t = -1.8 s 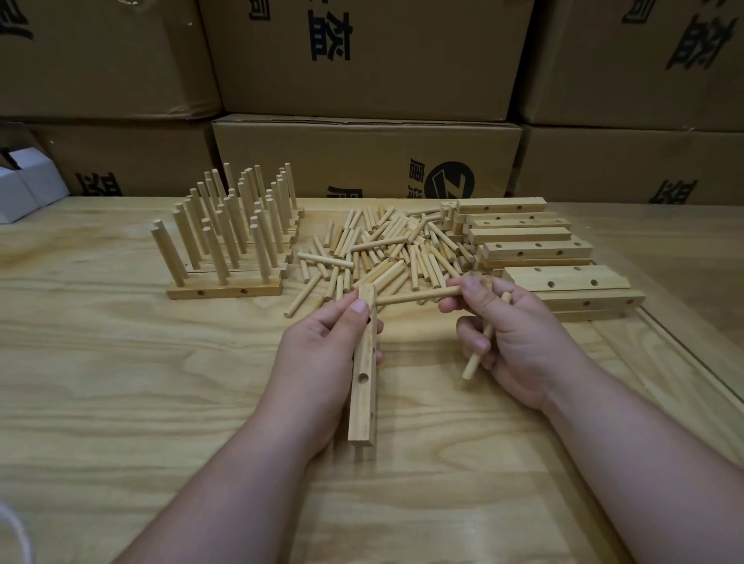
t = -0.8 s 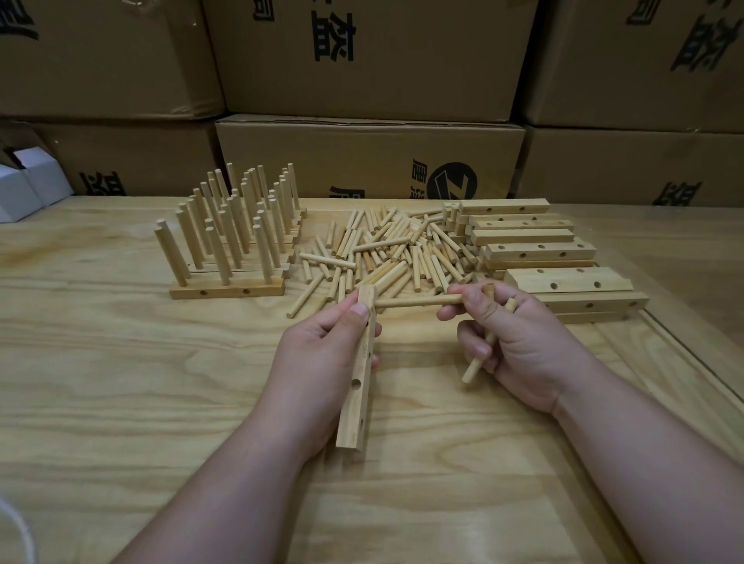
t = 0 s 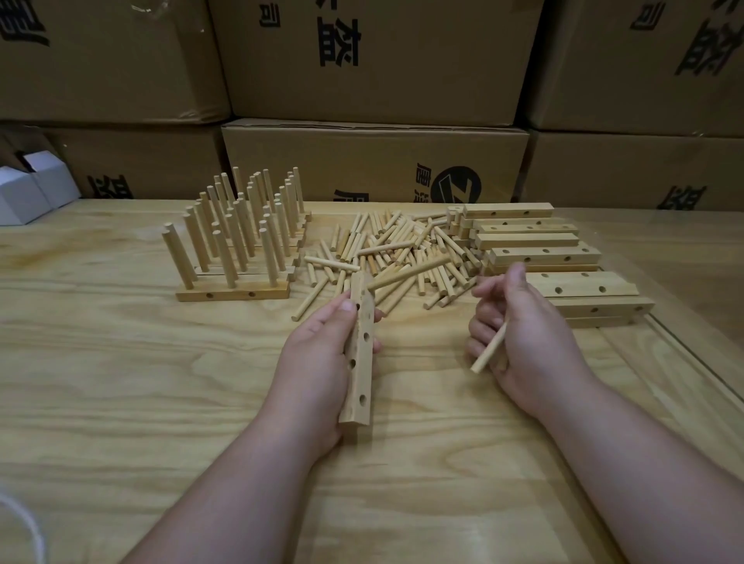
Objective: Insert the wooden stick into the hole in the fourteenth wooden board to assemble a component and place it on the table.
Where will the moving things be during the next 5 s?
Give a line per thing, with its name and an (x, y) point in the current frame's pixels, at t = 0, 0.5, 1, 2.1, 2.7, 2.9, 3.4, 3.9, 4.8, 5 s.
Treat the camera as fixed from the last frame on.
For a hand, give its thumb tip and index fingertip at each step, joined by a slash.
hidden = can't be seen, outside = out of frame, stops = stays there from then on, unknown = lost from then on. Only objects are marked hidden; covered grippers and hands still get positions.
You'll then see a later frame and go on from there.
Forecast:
wooden board with holes: (359, 349) (360, 353) (355, 333) (365, 331) (349, 323) (366, 322) (376, 319) (369, 317) (365, 313) (364, 312)
round wooden stick: (409, 272) (409, 270) (411, 265) (426, 282) (402, 266) (406, 257) (407, 241) (382, 239) (376, 238) (376, 238)
round wooden stick: (495, 342) (475, 342) (441, 316) (415, 335) (403, 314) (417, 306) (429, 296) (413, 293) (409, 287) (409, 287)
round wooden stick: hidden hidden (477, 311) (464, 325) (481, 321) (494, 323) (478, 326) (444, 329) stops
left hand: (349, 301)/(371, 292) (350, 304)/(362, 285) (351, 297)/(380, 297) (373, 301)/(372, 274) (346, 298)/(348, 272) (359, 318)/(360, 275) (370, 324)/(364, 279) (366, 326)/(363, 283) (363, 322)/(351, 280) (363, 322)/(353, 281)
right hand: (517, 261)/(477, 292) (494, 261)/(470, 305) (427, 323)/(436, 311) (419, 329)/(416, 339) (429, 312)/(437, 312) (451, 299)/(447, 296) (493, 277)/(471, 305) (446, 294)/(435, 320) (438, 304)/(422, 327) (435, 304)/(421, 327)

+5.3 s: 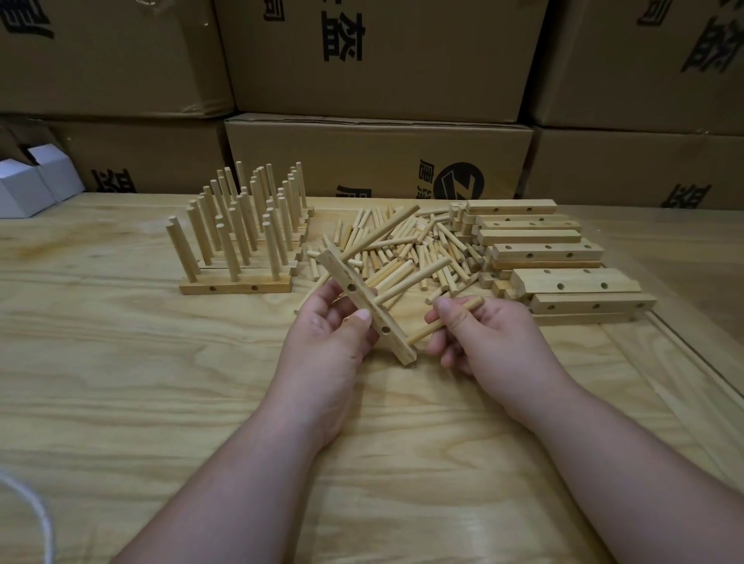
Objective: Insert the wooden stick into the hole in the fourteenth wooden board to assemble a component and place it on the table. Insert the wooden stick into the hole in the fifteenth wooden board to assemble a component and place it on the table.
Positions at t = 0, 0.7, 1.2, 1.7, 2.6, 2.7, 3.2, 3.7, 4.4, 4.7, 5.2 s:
wooden board with holes: (367, 303) (377, 287) (354, 293) (361, 280) (231, 298) stops
round wooden stick: (381, 231) (393, 206) (335, 208) (343, 193) (167, 259) (166, 264) (172, 259) stops
round wooden stick: (413, 280) (422, 260) (383, 247) (390, 236) (215, 260) (217, 264) (221, 260) stops
round wooden stick: (445, 321) (451, 307) (431, 279) (436, 273) (264, 259) stops
left hand: (368, 314)/(360, 274) (394, 326)/(386, 275) (380, 319)/(361, 283) (383, 313)/(361, 271) (372, 338)/(387, 302) (367, 335)/(378, 299) (360, 322)/(372, 295) (380, 337)/(401, 312) (370, 337)/(392, 308) stops
right hand: (438, 295)/(425, 321) (445, 304)/(434, 305) (414, 331)/(414, 314) (403, 329)/(409, 321) (278, 290)/(277, 298) (276, 293)/(279, 299) (272, 287)/(282, 294) (428, 314)/(431, 344) (451, 296)/(457, 309) (528, 309)/(513, 277) (540, 317)/(507, 284)

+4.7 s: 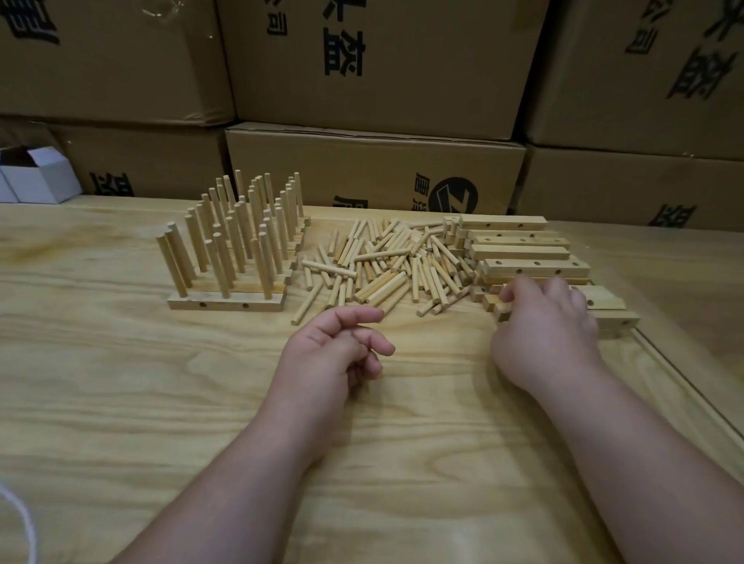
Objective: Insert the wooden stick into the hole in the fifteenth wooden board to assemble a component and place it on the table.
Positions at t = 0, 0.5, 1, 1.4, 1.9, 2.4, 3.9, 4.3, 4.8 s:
wooden board with holes: (577, 319) (572, 317) (573, 319) (542, 302) (407, 321) (294, 290) (250, 285) (254, 284) (268, 284)
left hand: (360, 348)/(382, 320) (359, 349)/(381, 320) (358, 349)/(379, 320) (359, 351)/(380, 319) (396, 333)/(397, 304) (283, 294)/(288, 275) (243, 305)/(240, 285) (245, 303)/(246, 282) (257, 298)/(258, 276)
right hand: (516, 324)/(502, 292) (528, 332)/(496, 299) (532, 330)/(506, 297) (492, 289)/(480, 272) (434, 279)/(441, 265) (422, 313)/(416, 301) (348, 308)/(355, 291) (392, 318)/(384, 299) (451, 326)/(491, 341)

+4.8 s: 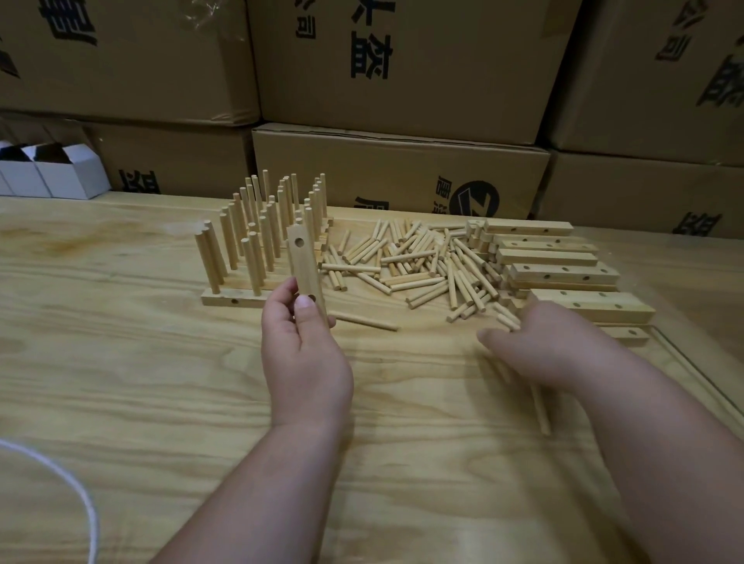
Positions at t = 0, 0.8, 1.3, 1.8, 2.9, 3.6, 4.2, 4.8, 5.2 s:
wooden board with holes: (308, 284) (359, 308) (358, 310) (367, 316) (376, 340) (372, 354) (362, 365) stops
round wooden stick: hidden (457, 295) hidden hidden (442, 285) (439, 291) (420, 296) (410, 302) (405, 300)
round wooden stick: (509, 315) (472, 293) (702, 316) (715, 405) (505, 294) (504, 289) (484, 291) (468, 305) (456, 300)
round wooden stick: (509, 324) (485, 311) (697, 330) (714, 420) (512, 301) (510, 299) (492, 299) (479, 310) (463, 315)
round wooden stick: (541, 407) outside outside (734, 455) (452, 337) stops
left hand: (295, 297)/(296, 275) (351, 303)/(357, 283) (349, 300)/(365, 294) (365, 308)/(376, 294) (369, 297)/(385, 313) (368, 294)/(385, 306) (357, 284)/(383, 309) (361, 283)/(369, 306) (333, 269)/(383, 312)
right hand: (481, 329)/(521, 345) (456, 307)/(458, 329) (660, 339)/(679, 362) (686, 436)/(738, 460) (456, 295)/(449, 284) (462, 286)/(453, 283) (445, 287)/(434, 286) (430, 297)/(425, 304) (427, 296)/(423, 310)

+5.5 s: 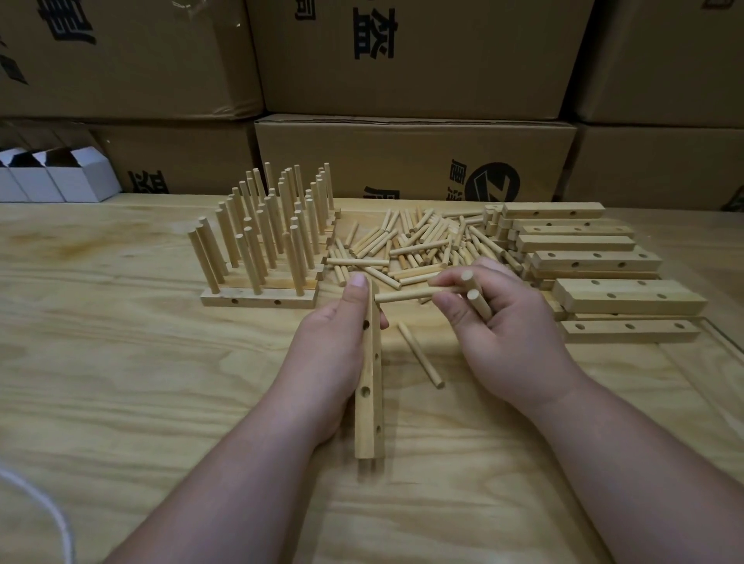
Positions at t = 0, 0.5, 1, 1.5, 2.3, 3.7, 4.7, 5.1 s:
wooden board with holes: (369, 370) (372, 373) (375, 379) (374, 380) (384, 384) (392, 396) (388, 391) (383, 347)
round wooden stick: (421, 293) (423, 298) (428, 303) (427, 302) (410, 307) (427, 315) (422, 312) (432, 281)
round wooden stick: (471, 286) (467, 290) (477, 288) (475, 285) (435, 295) (472, 282) (463, 279) (465, 253)
round wooden stick: (480, 306) (480, 305) (483, 304) (480, 301) (441, 310) (474, 298) (464, 295) (487, 270)
left hand: (356, 266)/(389, 319) (359, 271)/(385, 327) (371, 277)/(394, 330) (369, 278)/(399, 326) (360, 279)/(393, 338) (382, 288)/(401, 350) (372, 284)/(398, 343) (378, 288)/(406, 329)
right hand: (436, 294)/(428, 286) (436, 296)/(426, 297) (437, 288)/(456, 321) (437, 284)/(453, 321) (416, 312)/(422, 328) (422, 308)/(423, 313) (412, 305)/(412, 305) (440, 253)/(433, 262)

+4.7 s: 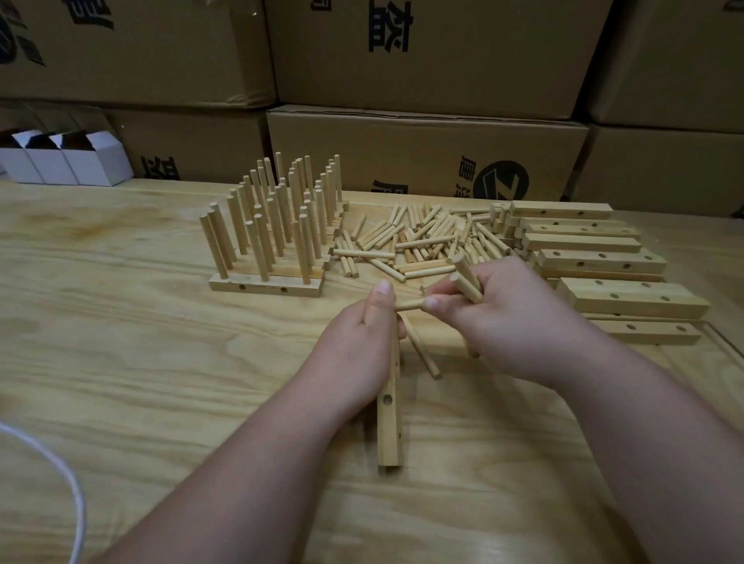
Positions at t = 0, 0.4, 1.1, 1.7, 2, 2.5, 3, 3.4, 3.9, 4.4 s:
wooden board with holes: (388, 379) (385, 335) (363, 317) (374, 322) (376, 326) (375, 326) (373, 326) (370, 322) (355, 298) (350, 295)
round wooden stick: (425, 303) (437, 272) (397, 233) (418, 246) (420, 251) (418, 250) (421, 252) (418, 248) (382, 215) (374, 212)
round wooden stick: (467, 272) (470, 246) (411, 285) (422, 308) (422, 310) (419, 309) (419, 310) (418, 309) (400, 262) (392, 258)
round wooden stick: (467, 288) (491, 264) (464, 285) (460, 291) (449, 291) (446, 290) (449, 291) (450, 291) (484, 317) (416, 309)
left hand: (378, 274)/(400, 333) (383, 278)/(409, 319) (340, 267)/(385, 294) (353, 269)/(390, 309) (355, 271)/(387, 318) (354, 270)/(386, 318) (356, 271)/(388, 320) (353, 268)/(390, 306) (339, 269)/(373, 299) (330, 267)/(370, 294)
right hand: (416, 295)/(416, 296) (445, 245)/(438, 254) (406, 281)/(406, 278) (402, 310)/(404, 311) (398, 308)/(402, 318) (396, 305)/(400, 317) (396, 305)/(400, 317) (395, 303)/(395, 303) (489, 228)/(450, 253) (386, 304)/(398, 315)

